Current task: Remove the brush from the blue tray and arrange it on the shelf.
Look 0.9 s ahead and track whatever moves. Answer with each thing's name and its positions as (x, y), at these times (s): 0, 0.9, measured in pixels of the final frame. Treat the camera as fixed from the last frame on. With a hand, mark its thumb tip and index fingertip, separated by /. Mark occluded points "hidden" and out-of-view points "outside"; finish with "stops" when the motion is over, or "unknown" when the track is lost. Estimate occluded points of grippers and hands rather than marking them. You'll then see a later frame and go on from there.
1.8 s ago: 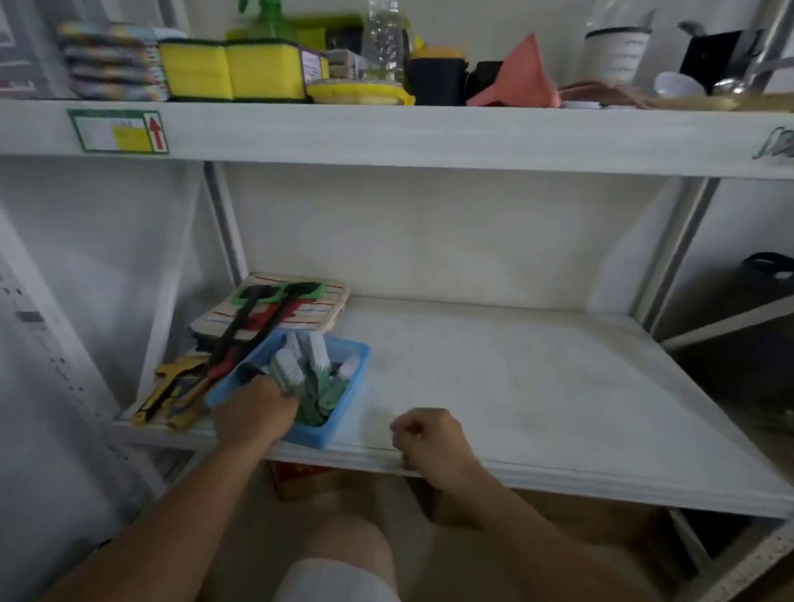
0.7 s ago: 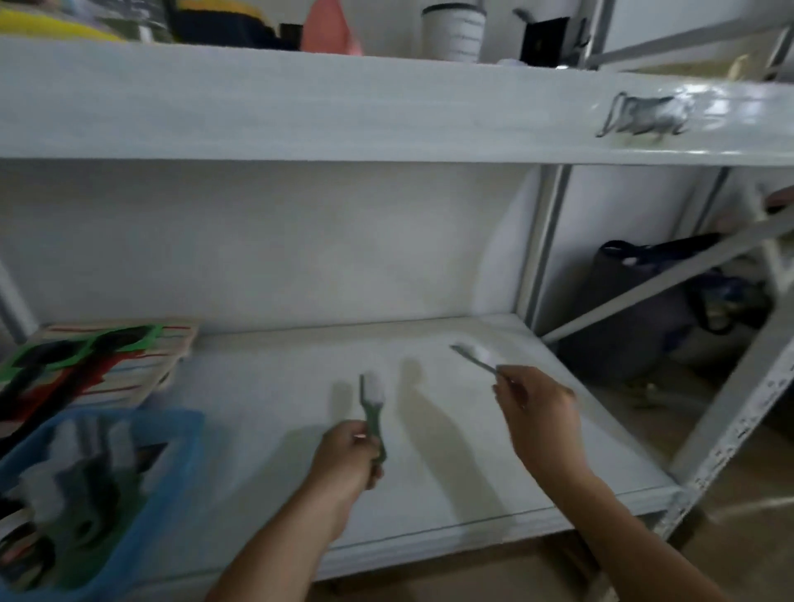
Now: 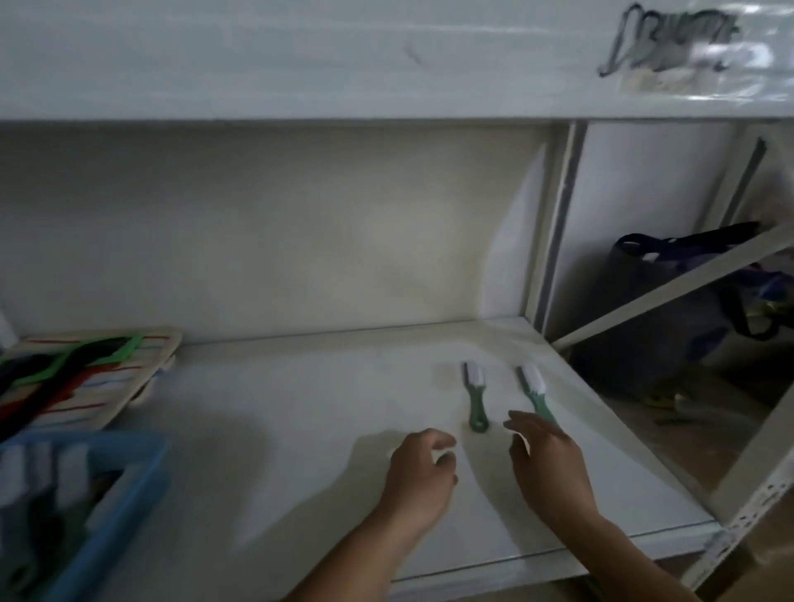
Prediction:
left hand: (443, 452)/(455, 442) outside
right hand: (518, 442)/(503, 423) (32, 546)/(58, 507)

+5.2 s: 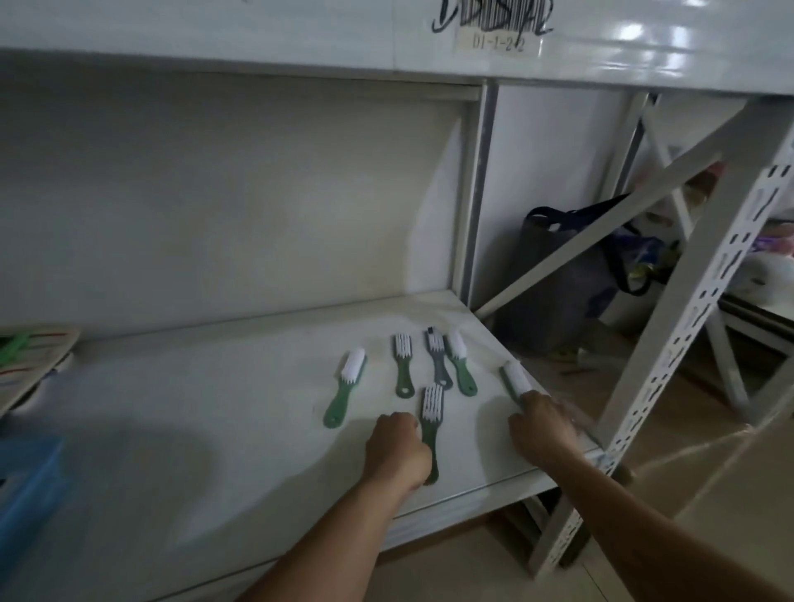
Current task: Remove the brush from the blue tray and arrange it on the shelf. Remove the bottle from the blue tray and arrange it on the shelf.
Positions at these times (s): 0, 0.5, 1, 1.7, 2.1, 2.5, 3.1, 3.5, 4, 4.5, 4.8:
large green brush: hidden hidden hidden hidden (175, 453) (317, 469) (328, 441) (314, 450) stops
large green brush: hidden hidden hidden hidden (343, 431) (395, 441) (407, 408) (399, 409) stops
left hand: (411, 444)/(415, 422) (118, 494)/(142, 487) outside (6, 463)/(23, 449) (159, 481)/(199, 438) (313, 470)/(335, 456) (320, 448)/(341, 430) (273, 461)/(308, 427) outside outside outside
right hand: (517, 418)/(520, 407) (360, 435)/(356, 412) outside (73, 498)/(56, 482) (343, 453)/(336, 450) (395, 471)/(377, 472) (410, 440)/(406, 440) (371, 418)/(382, 391) outside outside outside

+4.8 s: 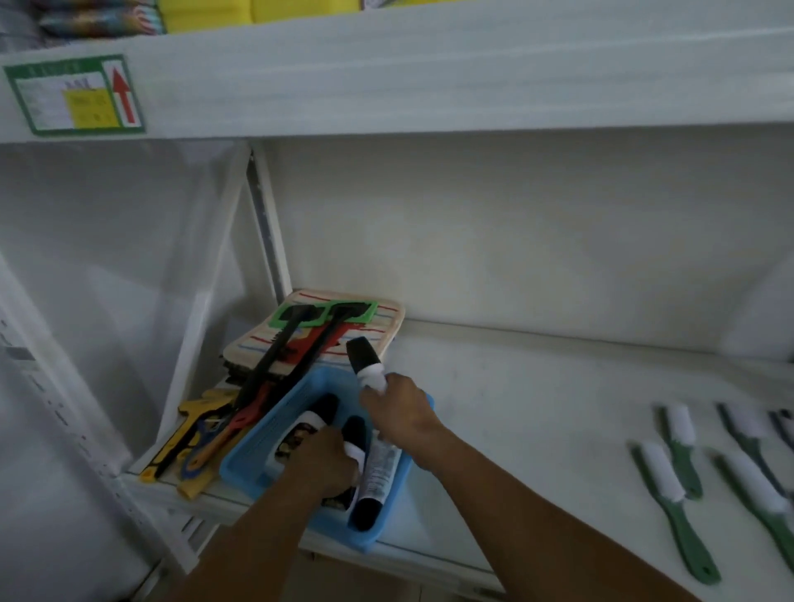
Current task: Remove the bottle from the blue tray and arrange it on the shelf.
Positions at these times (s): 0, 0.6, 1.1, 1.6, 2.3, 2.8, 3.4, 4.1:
white bottle with black cap: (371, 374) (606, 368) (607, 379) stops
white bottle with black cap: (349, 462) (522, 365) (549, 381) stops
white bottle with black cap: (304, 431) (304, 431) (304, 431) (303, 463) (319, 437) (472, 359) (533, 445) (537, 442)
white, yellow and black tube: (376, 482) (376, 482) (376, 482) (376, 482) (363, 466) (574, 395) (604, 443) (602, 446)
left hand: (359, 462)/(332, 438) (533, 384)/(517, 355) (552, 402)/(532, 358) (324, 409)/(324, 394) (334, 438)/(314, 428) (487, 386)/(471, 348) (544, 480)/(522, 424) outside
right hand: (360, 395)/(369, 402) (577, 387)/(612, 369) (583, 405)/(623, 379) (426, 403)/(421, 384) (347, 472)/(363, 444) (551, 409)/(587, 390) (606, 487)/(628, 447) outside

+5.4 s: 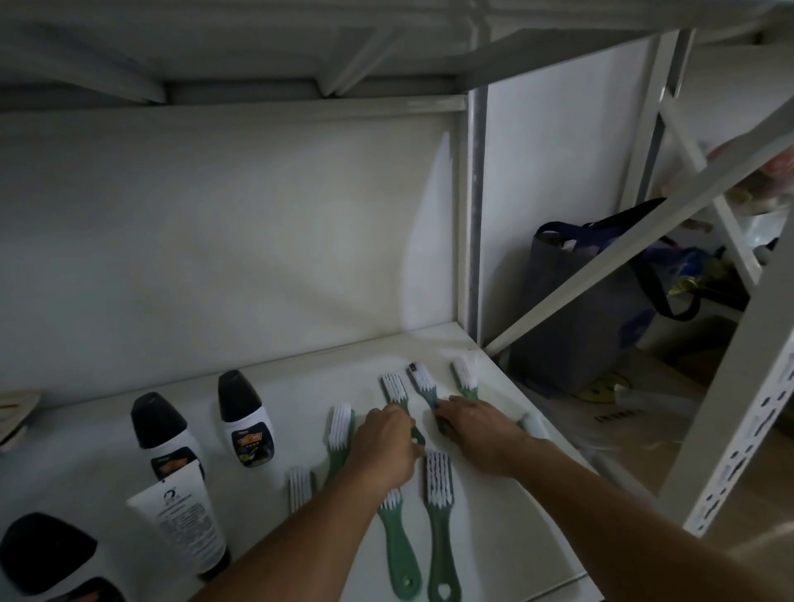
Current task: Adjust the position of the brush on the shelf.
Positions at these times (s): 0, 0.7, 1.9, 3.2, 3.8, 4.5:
small green brush: (339, 441) (335, 457) (352, 428) (352, 428) (352, 428) (354, 417)
large dark green brush: (440, 519) (440, 519) (449, 497) (468, 501) (479, 510) (479, 510)
large green brush: (536, 429) (536, 429) (536, 429) (536, 429) (550, 483) (539, 521)
large green brush: (301, 494) (301, 495) (358, 523) (372, 540) (375, 549) (375, 549)
large green brush: (396, 531) (396, 531) (396, 531) (431, 526) (439, 517) (441, 523)
left hand: (422, 439)/(409, 432) (316, 535)/(323, 495) outside/(395, 586) outside outside (353, 451)/(362, 437)
right hand: (442, 422)/(436, 416) (361, 462)/(361, 477) (462, 569)/(443, 524) (496, 577)/(475, 558) outside/(555, 542) (446, 415)/(449, 433)

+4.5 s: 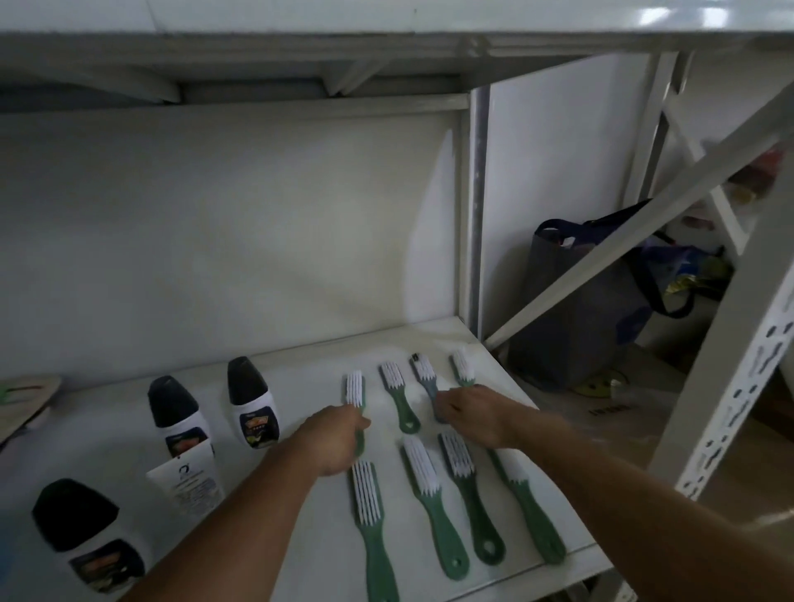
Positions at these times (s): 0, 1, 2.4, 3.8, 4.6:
large green brush: (372, 529) (372, 529) (369, 517) (361, 508) (370, 518)
large green brush: (433, 503) (433, 503) (433, 503) (425, 489) (429, 506)
left hand: (353, 436)/(363, 423) (362, 433)/(364, 417) (405, 597)/(414, 573) outside/(411, 559) outside/(416, 567)
right hand: (442, 404)/(445, 421) (428, 401)/(438, 431) (469, 418)/(459, 391) (417, 497)/(405, 468) (464, 590)/(468, 542)

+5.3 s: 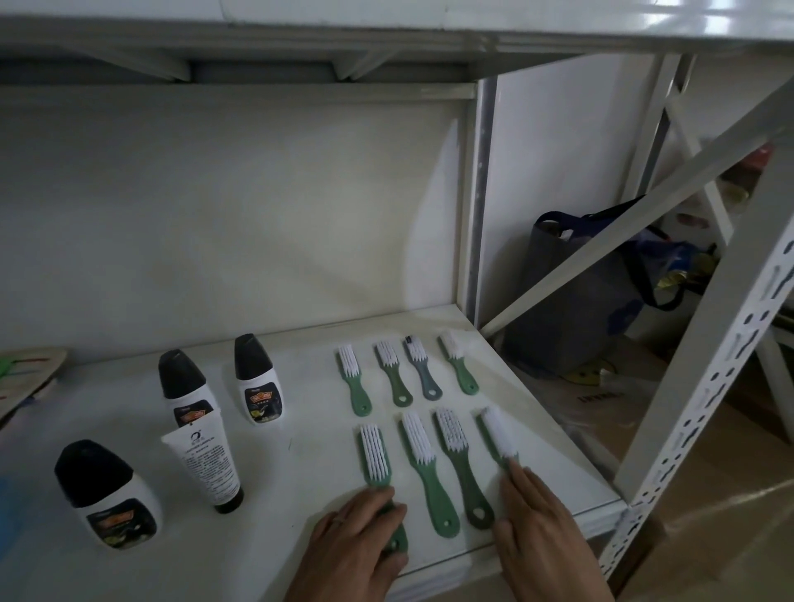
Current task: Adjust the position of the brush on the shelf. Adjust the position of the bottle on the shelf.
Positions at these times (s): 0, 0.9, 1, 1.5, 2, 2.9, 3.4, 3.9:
large green brush: (507, 453) (484, 465) stops
large green brush: (380, 478) (291, 502) stops
white bottle with black cap: (258, 379) (258, 379) (258, 379) (258, 379) (258, 379) (258, 379) (259, 379) (306, 393)
white bottle with black cap: (187, 392) (187, 392) (187, 392) (187, 392) (187, 392) (187, 392) (185, 396) (223, 407)
white bottle with black cap: (108, 496) (110, 494) (106, 495) (181, 487) (200, 489) (206, 501) stops
white, yellow and black tube: (207, 462) (207, 462) (210, 454) (295, 471) (295, 472) (302, 476) stops
left hand: (412, 580)/(411, 522) (127, 545)/(100, 499) (136, 543)/(125, 504) (195, 534)/(196, 506) (211, 537)/(217, 505) (150, 543)/(168, 493) (203, 438)/(205, 414) (229, 449)/(237, 434)
right hand: (504, 533)/(505, 506) (200, 509)/(239, 442) (169, 509)/(216, 452) (272, 482)/(274, 469) (283, 523)/(288, 487) (361, 461)/(333, 423) (264, 416)/(259, 386) (316, 428)/(302, 412)

